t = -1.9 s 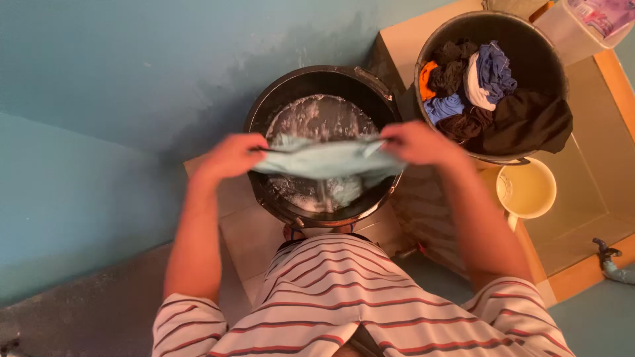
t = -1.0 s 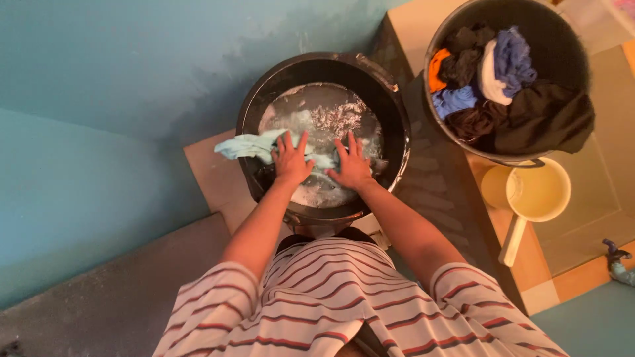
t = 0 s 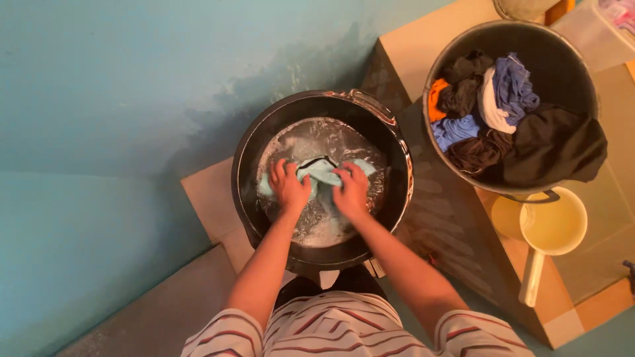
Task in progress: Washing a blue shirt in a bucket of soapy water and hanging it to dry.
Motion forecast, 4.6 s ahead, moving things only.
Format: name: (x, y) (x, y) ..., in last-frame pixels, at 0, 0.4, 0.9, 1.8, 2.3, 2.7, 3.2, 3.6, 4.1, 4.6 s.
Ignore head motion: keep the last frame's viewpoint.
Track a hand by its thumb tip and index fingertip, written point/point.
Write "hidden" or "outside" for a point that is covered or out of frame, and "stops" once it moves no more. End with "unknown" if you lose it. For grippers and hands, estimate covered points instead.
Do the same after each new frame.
light blue garment with black trim: (319, 173) (321, 169) (321, 166) (325, 152) (325, 151) (339, 151) (337, 150) (336, 153) (336, 147) (323, 152)
left hand: (306, 176)/(297, 165) (316, 172)/(303, 151) (317, 154)/(308, 138) (315, 161)/(304, 138) (312, 162)/(304, 140) (268, 193)/(260, 169) (320, 234)/(313, 210) (321, 241)/(314, 215) (327, 172)/(320, 143) (320, 169)/(312, 141)
right hand: (334, 187)/(334, 172) (330, 178)/(335, 157) (339, 146)/(342, 129) (327, 174)/(337, 152) (324, 176)/(330, 152) (333, 186)/(337, 162) (335, 164)/(334, 139) (339, 162)/(334, 135) (331, 163)/(327, 140) (325, 156)/(325, 140)

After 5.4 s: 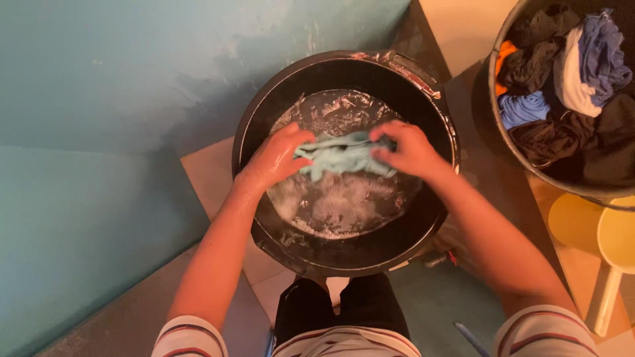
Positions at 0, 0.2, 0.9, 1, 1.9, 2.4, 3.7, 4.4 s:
light blue garment with black trim: (343, 157) (332, 167) (329, 158) (329, 158) (337, 170) (339, 170) (334, 177) (407, 202)
left hand: (311, 165)/(311, 141) (294, 152)/(298, 149) (321, 169)/(316, 133) (314, 165)/(306, 147) (313, 187)/(333, 161) (298, 158)/(297, 148) (319, 194)/(323, 178) (309, 171)/(310, 146)
right hand: (378, 156)/(376, 138) (372, 154)/(366, 143) (347, 154)/(334, 140) (356, 152)/(343, 134) (356, 182)/(340, 155) (379, 183)/(379, 166) (357, 203)/(348, 184) (516, 149)/(512, 135)

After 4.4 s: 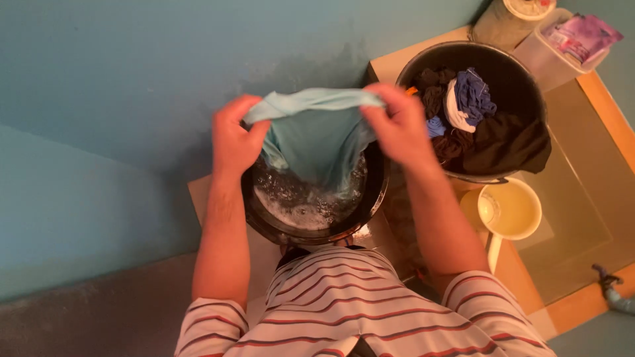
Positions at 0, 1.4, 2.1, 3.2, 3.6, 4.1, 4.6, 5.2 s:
light blue garment with black trim: (316, 137) (293, 147) (313, 176) (312, 160) (313, 183) (300, 115) (311, 164) (290, 164)
left hand: (265, 118)/(265, 103) (256, 124)/(251, 108) (296, 192)/(297, 184) (283, 157)/(291, 149) (292, 193)/(299, 187) (242, 70)/(237, 59) (303, 176)/(300, 167) (285, 168)/(320, 193)
right hand: (364, 108)/(361, 102) (350, 132)/(349, 124) (336, 196)/(331, 194) (333, 156)/(329, 153) (329, 201)/(325, 195) (370, 62)/(366, 45) (320, 184)/(320, 181) (305, 156)/(300, 153)

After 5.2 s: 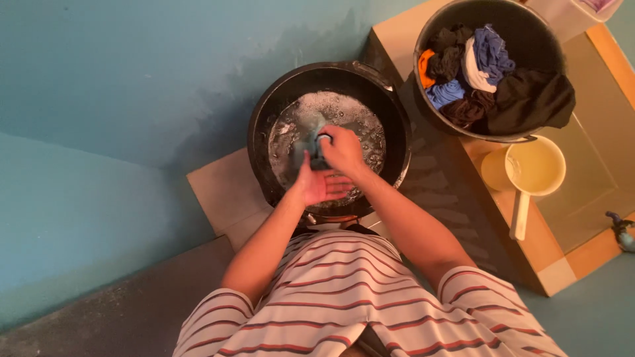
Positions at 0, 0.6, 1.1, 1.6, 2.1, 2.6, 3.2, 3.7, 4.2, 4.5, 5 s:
light blue garment with black trim: (312, 144) (320, 138) (330, 154) (337, 142) (321, 140) (335, 137) (327, 128) (346, 153) (338, 151) (323, 165) (334, 142)
left hand: (306, 148)/(343, 171) (319, 136)/(331, 140) (320, 129)/(333, 136) (328, 128)/(330, 122) (320, 132)/(329, 131) (306, 118)/(324, 127) (321, 125)/(331, 129) (333, 134)/(342, 130) (319, 113)/(332, 117) (324, 128)/(336, 136) (333, 142)/(338, 134)
right hand: (327, 133)/(321, 131) (307, 159)/(304, 157) (322, 124)/(326, 126) (348, 102)/(333, 107) (327, 124)/(335, 124) (304, 147)/(303, 139) (331, 116)/(329, 113) (348, 110)/(338, 124) (344, 108)/(343, 113) (311, 131)/(314, 137) (340, 111)/(328, 119)

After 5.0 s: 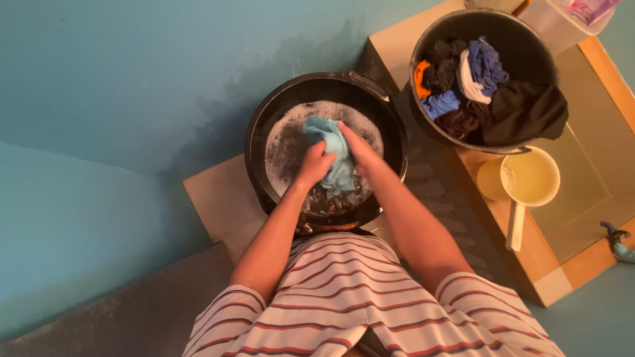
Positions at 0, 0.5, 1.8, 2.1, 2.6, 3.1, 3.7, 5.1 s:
light blue garment with black trim: (334, 154) (323, 143) (331, 146) (335, 151) (331, 165) (346, 157) (343, 160) (340, 147)
left hand: (334, 154)/(338, 146) (305, 119)/(315, 121) (304, 116)/(328, 128) (323, 123)/(328, 120) (322, 146)/(334, 149) (329, 135)/(343, 136) (330, 137)/(334, 129) (328, 126)/(335, 123)
right hand: (341, 124)/(329, 132) (325, 144)/(325, 147) (321, 141)/(329, 127) (339, 123)/(339, 122) (316, 144)/(319, 147) (346, 135)/(345, 134) (339, 124)/(337, 130) (341, 122)/(344, 109)

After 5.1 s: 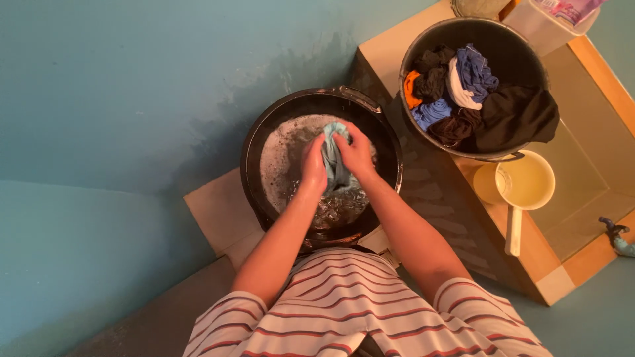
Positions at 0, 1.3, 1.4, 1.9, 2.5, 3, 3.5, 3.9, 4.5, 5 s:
light blue garment with black trim: (335, 159) (332, 166) (328, 158) (338, 162) (327, 164) (320, 174) (323, 186) (315, 173) (316, 182) (350, 163)
left hand: (322, 139)/(328, 134) (319, 136)/(328, 136) (308, 139)/(313, 133) (325, 152)/(333, 144) (319, 140)/(326, 139) (308, 157)/(317, 158) (326, 170)/(332, 165) (305, 153)/(318, 156) (319, 160)/(329, 162) (331, 149)/(339, 149)
right hand: (335, 135)/(336, 121) (328, 136)/(326, 129) (334, 126)/(334, 123) (344, 140)/(341, 141) (327, 147)/(336, 132) (282, 184)/(291, 183) (327, 159)/(325, 151) (310, 166)/(319, 164) (311, 176)/(312, 168) (342, 146)/(340, 141)

